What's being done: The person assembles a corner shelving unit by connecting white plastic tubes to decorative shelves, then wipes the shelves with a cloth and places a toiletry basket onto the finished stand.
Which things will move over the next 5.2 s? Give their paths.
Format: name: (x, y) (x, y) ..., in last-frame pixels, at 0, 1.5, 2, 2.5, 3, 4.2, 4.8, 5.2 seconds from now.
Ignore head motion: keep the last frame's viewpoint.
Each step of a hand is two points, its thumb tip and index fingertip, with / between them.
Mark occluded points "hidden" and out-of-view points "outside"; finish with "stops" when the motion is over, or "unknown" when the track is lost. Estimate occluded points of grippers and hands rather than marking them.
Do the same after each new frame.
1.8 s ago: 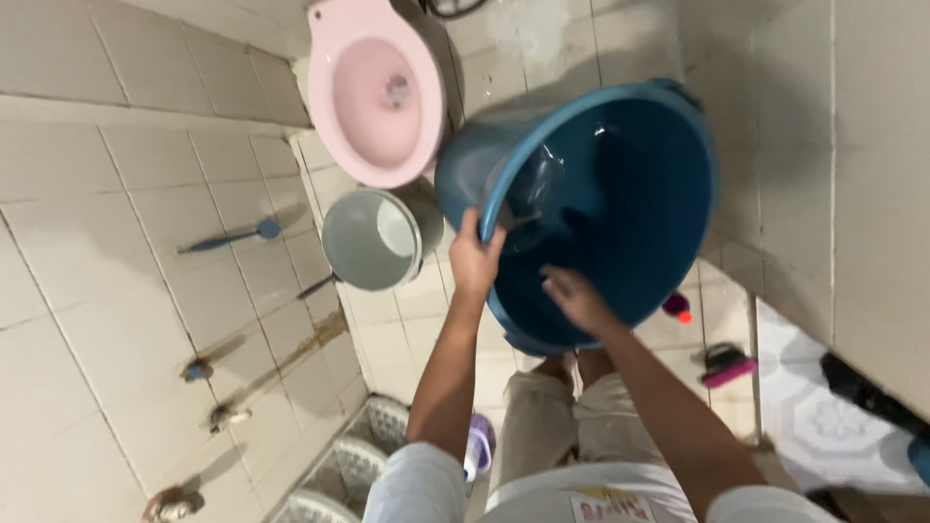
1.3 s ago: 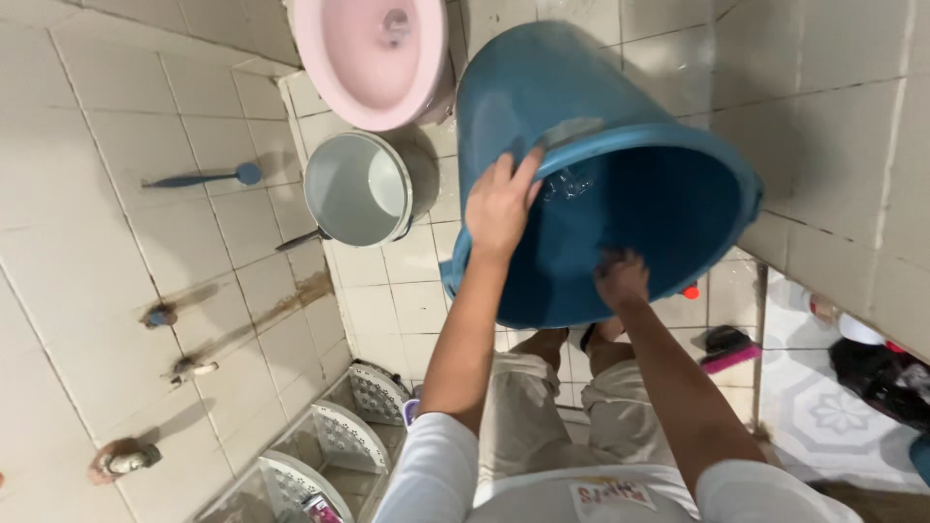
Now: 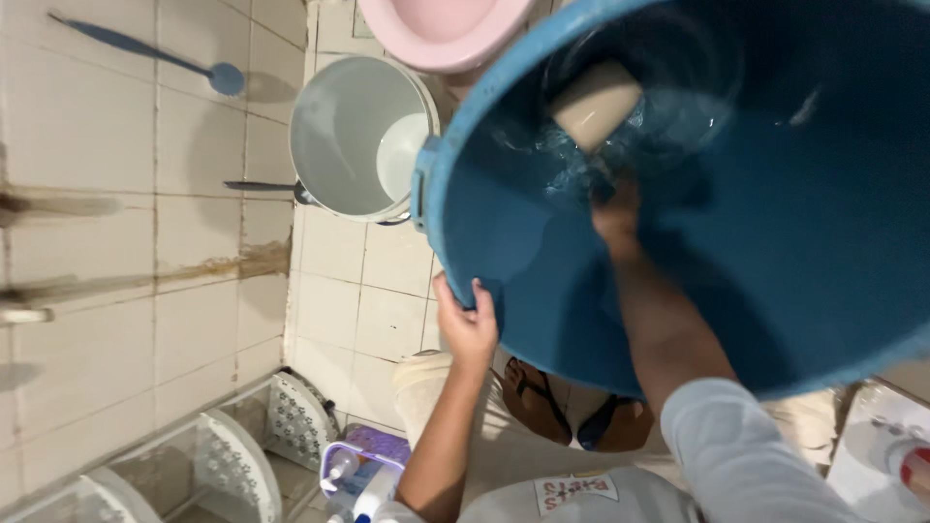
large blue bucket: (683, 189) (733, 9) outside outside outside outside outside outside
beige water dipper: (596, 106) (564, 122) (370, 33) (397, 187) (339, 203) hidden hidden outside
left hand: (475, 283)/(458, 268) (493, 149)/(459, 103) (455, 175)/(477, 193) (442, 254)/(482, 273) (406, 290)/(395, 314) outside/(872, 20) unknown
right hand: (586, 189)/(623, 161) (615, 232)/(644, 255) (520, 327)/(555, 290) (469, 322)/(484, 321) (552, 231)/(536, 175) unknown

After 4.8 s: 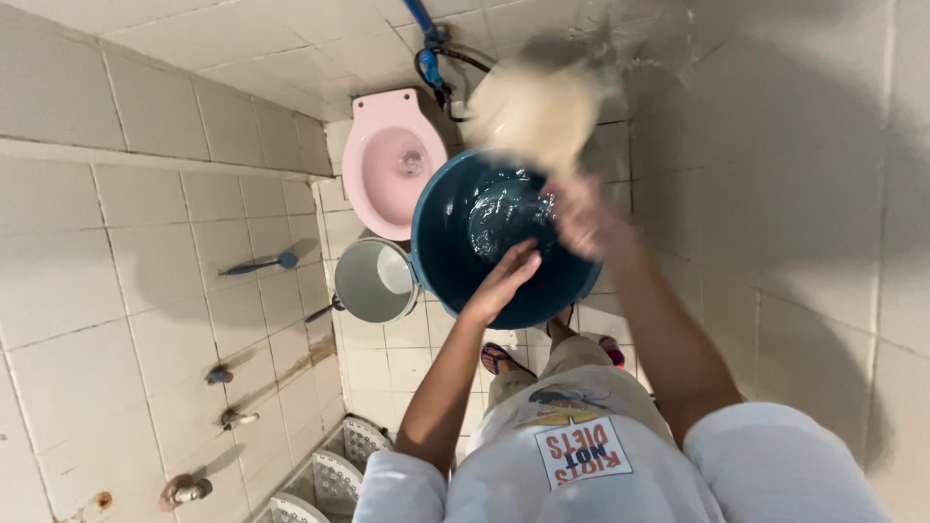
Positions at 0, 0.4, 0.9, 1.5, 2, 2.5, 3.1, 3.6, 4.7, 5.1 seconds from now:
large blue bucket: (507, 237) (505, 229) (515, 224) (468, 300) (427, 380) (416, 361) (437, 355) (433, 360) (441, 372) (459, 387)
beige water dipper: (532, 113) (419, 272) (372, 378) (379, 400) (365, 430) (364, 419) (337, 440) (332, 456) (349, 448) (394, 466)
left hand: (533, 261)/(534, 244) (451, 307)/(457, 306) (401, 394)/(407, 391) (401, 407)/(398, 399) (380, 440)/(390, 437) (366, 420)/(386, 418) (356, 441)/(373, 442) (354, 457)/(364, 453) (367, 460)/(380, 460) (404, 493)/(417, 486)
right hand: (568, 197)/(548, 186) (493, 319)/(488, 305) (510, 325)/(509, 316) (466, 334)/(484, 332) (449, 416)/(470, 425) (433, 351)/(459, 344) (499, 303)/(507, 300) (492, 297)/(500, 292) (498, 333)/(500, 324) (445, 449)/(458, 439)

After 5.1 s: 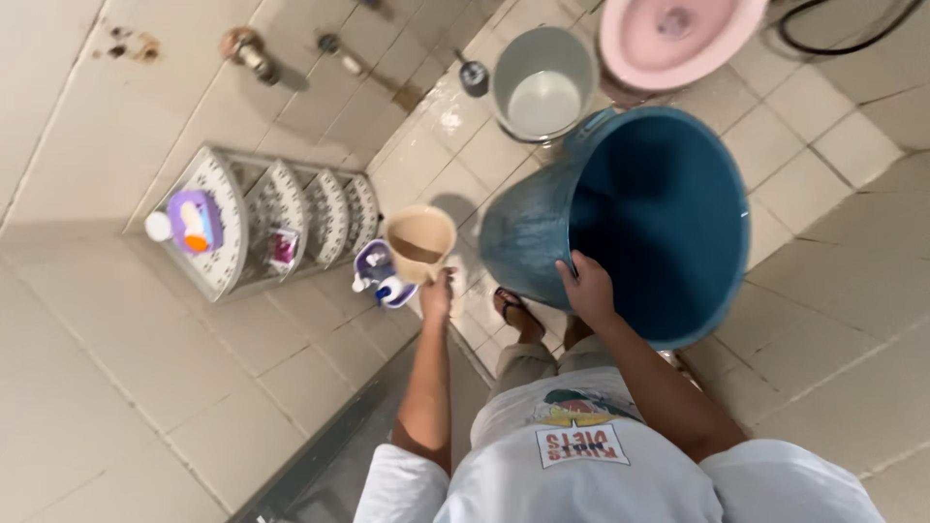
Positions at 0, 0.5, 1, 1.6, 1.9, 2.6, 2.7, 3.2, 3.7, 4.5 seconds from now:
large blue bucket: (618, 228) (528, 207) (435, 197) (448, 226) (442, 232) stops
beige water dipper: (420, 241) (435, 212) (376, 232) (450, 265) (464, 252) (478, 226) stops
small grey-white bucket: (545, 84) (545, 84) (545, 84) (545, 84) (545, 84) (545, 84) (545, 84) (551, 94) (665, 159) (764, 149)
left hand: (445, 266)/(452, 272) (428, 280)/(424, 281) (373, 282)/(377, 285) (437, 293)/(439, 302) (442, 285)/(451, 286) (550, 157)/(548, 141) (555, 146)/(552, 129) (553, 157)/(548, 139) (575, 168)/(574, 164) (612, 174)/(620, 169)
right hand: (556, 263)/(570, 267) (475, 274)/(484, 274) (434, 292)/(428, 289) (491, 315)/(493, 305) (514, 298)/(512, 283) (595, 161)/(591, 163) (589, 140)/(587, 144) (576, 137)/(579, 142) (596, 170)/(622, 166) (630, 190)/(656, 173)

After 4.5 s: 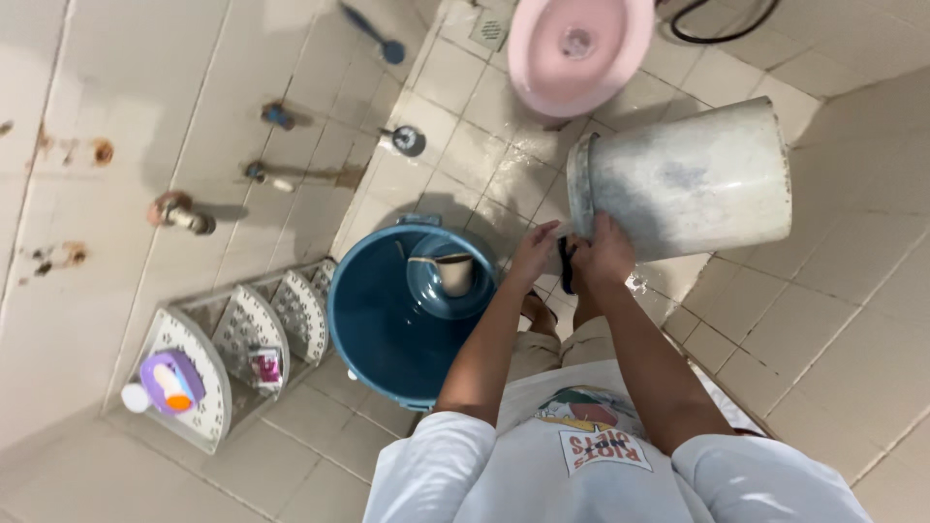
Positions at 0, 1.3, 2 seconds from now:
large blue bucket: (417, 312) (430, 313) (445, 343)
small grey-white bucket: (683, 182) (407, 141) (366, 230)
left hand: (556, 229)/(562, 219) (477, 236)/(462, 255) (464, 271)/(459, 296)
right hand: (576, 242)/(595, 220) (463, 136)/(468, 120) (403, 226)/(412, 214)

